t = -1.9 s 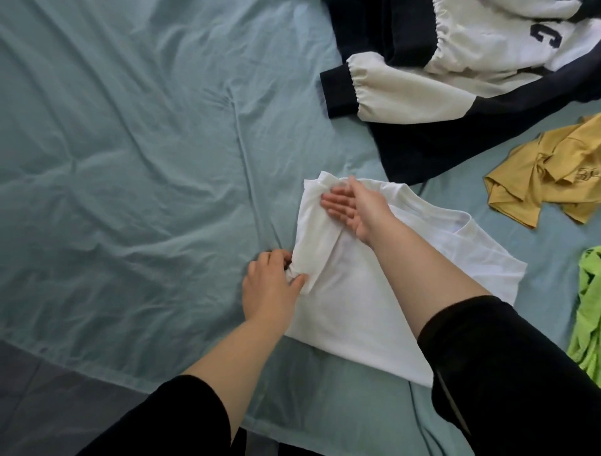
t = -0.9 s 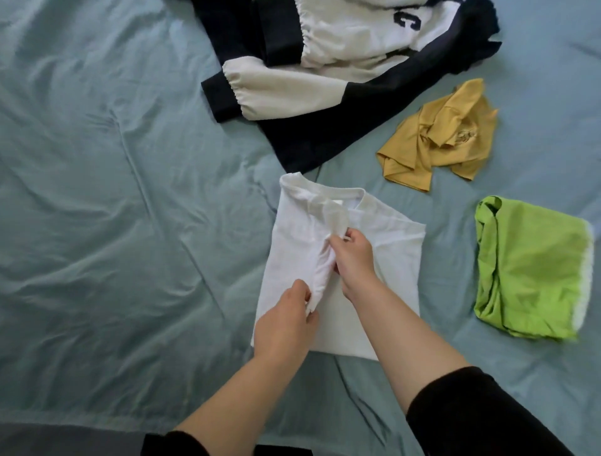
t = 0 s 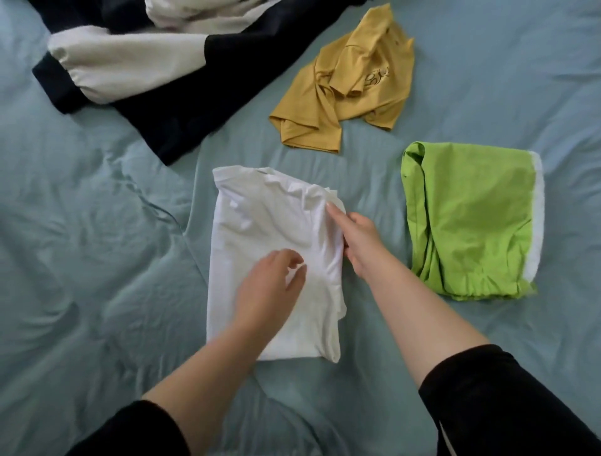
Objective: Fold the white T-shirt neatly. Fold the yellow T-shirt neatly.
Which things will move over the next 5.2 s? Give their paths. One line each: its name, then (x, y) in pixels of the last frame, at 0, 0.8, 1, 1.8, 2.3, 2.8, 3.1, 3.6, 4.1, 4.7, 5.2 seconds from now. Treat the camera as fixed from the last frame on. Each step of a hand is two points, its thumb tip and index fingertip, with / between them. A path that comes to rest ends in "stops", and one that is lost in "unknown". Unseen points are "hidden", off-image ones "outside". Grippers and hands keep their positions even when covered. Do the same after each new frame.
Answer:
white T-shirt: (277, 243) (275, 262) (275, 262) (277, 263) (407, 268) (467, 215) (460, 222) (476, 219) stops
yellow T-shirt: (347, 83) (347, 83) (347, 83) (347, 83) (347, 83) (347, 83) (347, 83) (347, 83) (339, 118) (272, 215) (176, 311)
left hand: (305, 267)/(304, 261) (267, 207)/(262, 171) (274, 223)/(267, 184) (226, 246)/(220, 262) (355, 227)/(355, 199) (443, 229)/(432, 193) (442, 264)/(443, 237) (309, 200)/(240, 155) (301, 203)/(243, 158) (213, 271)/(223, 267) (65, 330)/(68, 319)
right hand: (323, 207)/(324, 221) (303, 221)/(308, 190) (293, 233)/(302, 200) (324, 261)/(330, 274) (467, 266)/(479, 288) (518, 245)/(536, 224) (518, 262)/(511, 242) (331, 170)/(349, 129) (305, 189)/(300, 186) (276, 273)/(294, 259) (238, 330)/(230, 340)

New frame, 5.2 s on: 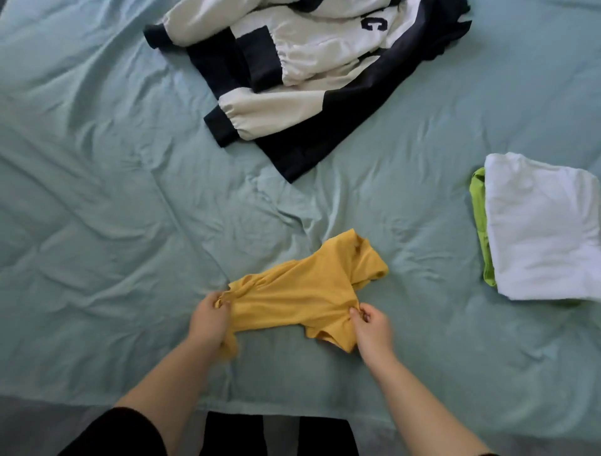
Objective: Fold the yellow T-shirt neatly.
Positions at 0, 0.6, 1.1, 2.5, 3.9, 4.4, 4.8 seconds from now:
yellow T-shirt: (302, 291) (301, 274) (289, 276) (265, 229) (265, 275) (277, 289) (277, 294)
left hand: (229, 299)/(224, 294) (291, 276)/(284, 246) (238, 260)/(246, 255) (241, 290)/(225, 292) (175, 341)/(168, 359) (182, 377)/(179, 385) (190, 377)/(180, 386)
right hand: (349, 309)/(346, 315) (367, 275)/(375, 264) (363, 248)/(373, 256) (272, 296)/(270, 296) (364, 340)/(365, 341) (369, 386)/(367, 391) (358, 386)/(368, 391)

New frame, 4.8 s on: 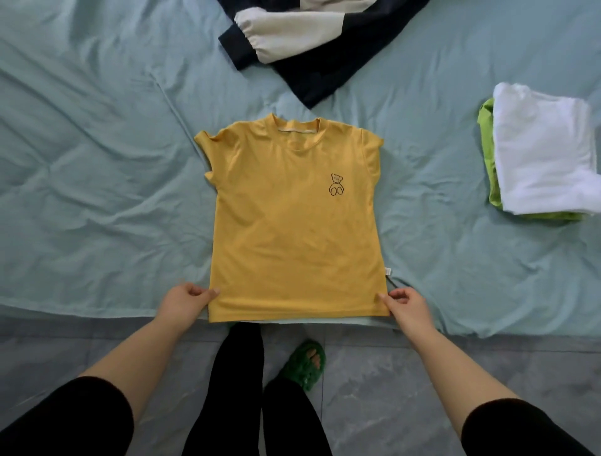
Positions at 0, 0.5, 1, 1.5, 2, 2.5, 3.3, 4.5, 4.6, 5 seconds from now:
yellow T-shirt: (296, 221) (296, 208) (296, 210) (298, 216) (298, 216) (294, 221) (300, 213) (317, 213) (319, 212) (301, 215)
left hand: (219, 289)/(209, 298) (222, 166)/(224, 176) (194, 150)/(192, 157) (225, 177)/(222, 146) (292, 198)/(281, 159) (361, 199)/(322, 160) (362, 200)/(323, 159) (397, 142)/(393, 138) (397, 137)/(395, 131) (314, 185)/(306, 159)
right hand: (378, 295)/(388, 299) (274, 222)/(274, 221) (237, 197)/(247, 196) (238, 196)/(249, 197) (367, 176)/(363, 180) (371, 176)/(377, 176) (378, 154)/(383, 148) (391, 180)/(399, 186) (396, 179)/(405, 186) (346, 195)/(351, 166)

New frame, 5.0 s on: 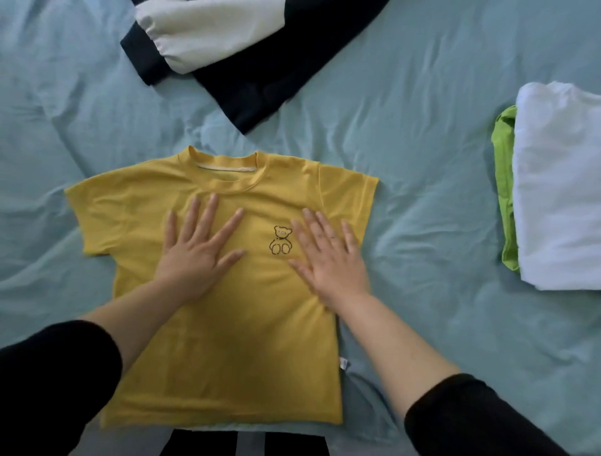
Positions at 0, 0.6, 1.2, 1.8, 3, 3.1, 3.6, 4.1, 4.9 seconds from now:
yellow T-shirt: (230, 287) (230, 287) (221, 278) (222, 278) (226, 279) (225, 279) (226, 270) (219, 254) (217, 228)
left hand: (241, 246)/(236, 207) (202, 379)/(214, 336) (226, 440)/(225, 413) (205, 417)/(217, 406) (208, 398)/(208, 395) (218, 413)/(217, 394) (196, 385)/(202, 371) (166, 256)/(161, 253) (122, 177)/(119, 174)
right hand: (290, 256)/(297, 216) (290, 391)/(287, 344) (265, 433)/(264, 410) (271, 429)/(263, 413) (264, 424)/(265, 417) (256, 413)/(262, 407) (272, 405)/(266, 392) (309, 267)/(297, 258) (326, 183)/(330, 186)

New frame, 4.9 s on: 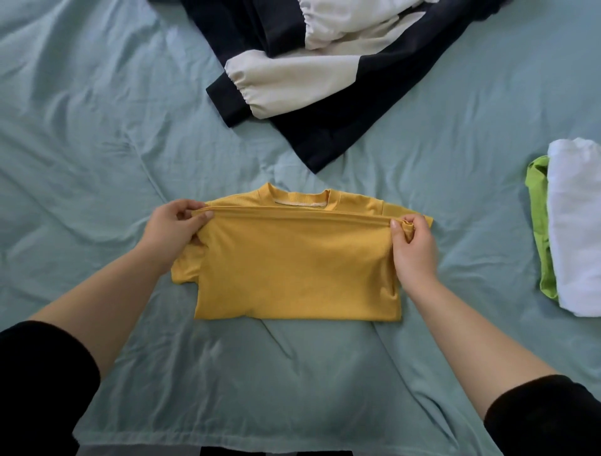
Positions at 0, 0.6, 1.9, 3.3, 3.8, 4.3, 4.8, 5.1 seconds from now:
yellow T-shirt: (299, 259) (298, 249) (317, 245) (297, 247) (286, 250) (292, 258) (281, 256) (279, 254)
left hand: (212, 211)/(208, 208) (284, 233)/(277, 194) (407, 218)/(415, 199) (399, 251)/(371, 205) (347, 258)/(339, 212) (205, 263)/(160, 246) (182, 261)/(186, 261) (192, 271)/(193, 267)
right hand: (395, 220)/(398, 223) (330, 222)/(341, 193) (398, 267)/(407, 275) (396, 288)/(400, 262) (386, 297)/(380, 289) (222, 261)/(216, 253) (156, 248)/(196, 239) (186, 229)/(194, 223)

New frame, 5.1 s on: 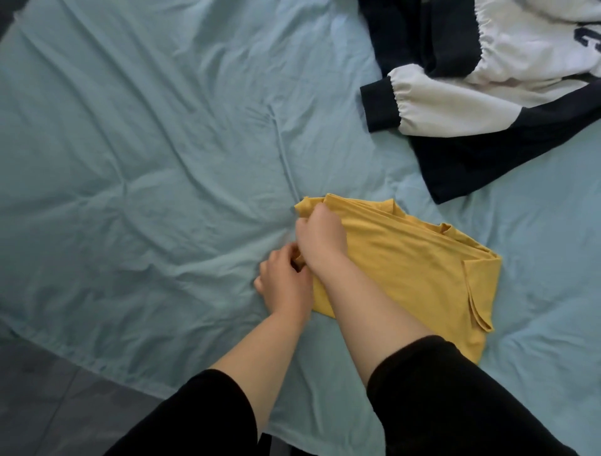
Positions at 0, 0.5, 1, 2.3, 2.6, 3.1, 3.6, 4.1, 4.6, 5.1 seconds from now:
yellow T-shirt: (399, 275) (406, 267) (408, 269) (438, 286) (450, 282) (455, 288) (444, 293) (449, 297) (568, 365) outside
left hand: (299, 260)/(302, 257) (308, 275)/(320, 252) (314, 280)/(324, 268) (385, 291)/(382, 289) (469, 315)/(474, 307) (490, 330)/(485, 310) (459, 287)/(467, 245) (430, 279)/(401, 275) (557, 324)/(562, 324) outside
right hand: (306, 218)/(309, 214) (340, 200)/(340, 210) (367, 205)/(367, 212) (396, 251)/(403, 255) (484, 275)/(487, 266) (517, 284)/(520, 271) (454, 314)/(469, 282) (479, 310)/(482, 313) (594, 362)/(592, 375) outside

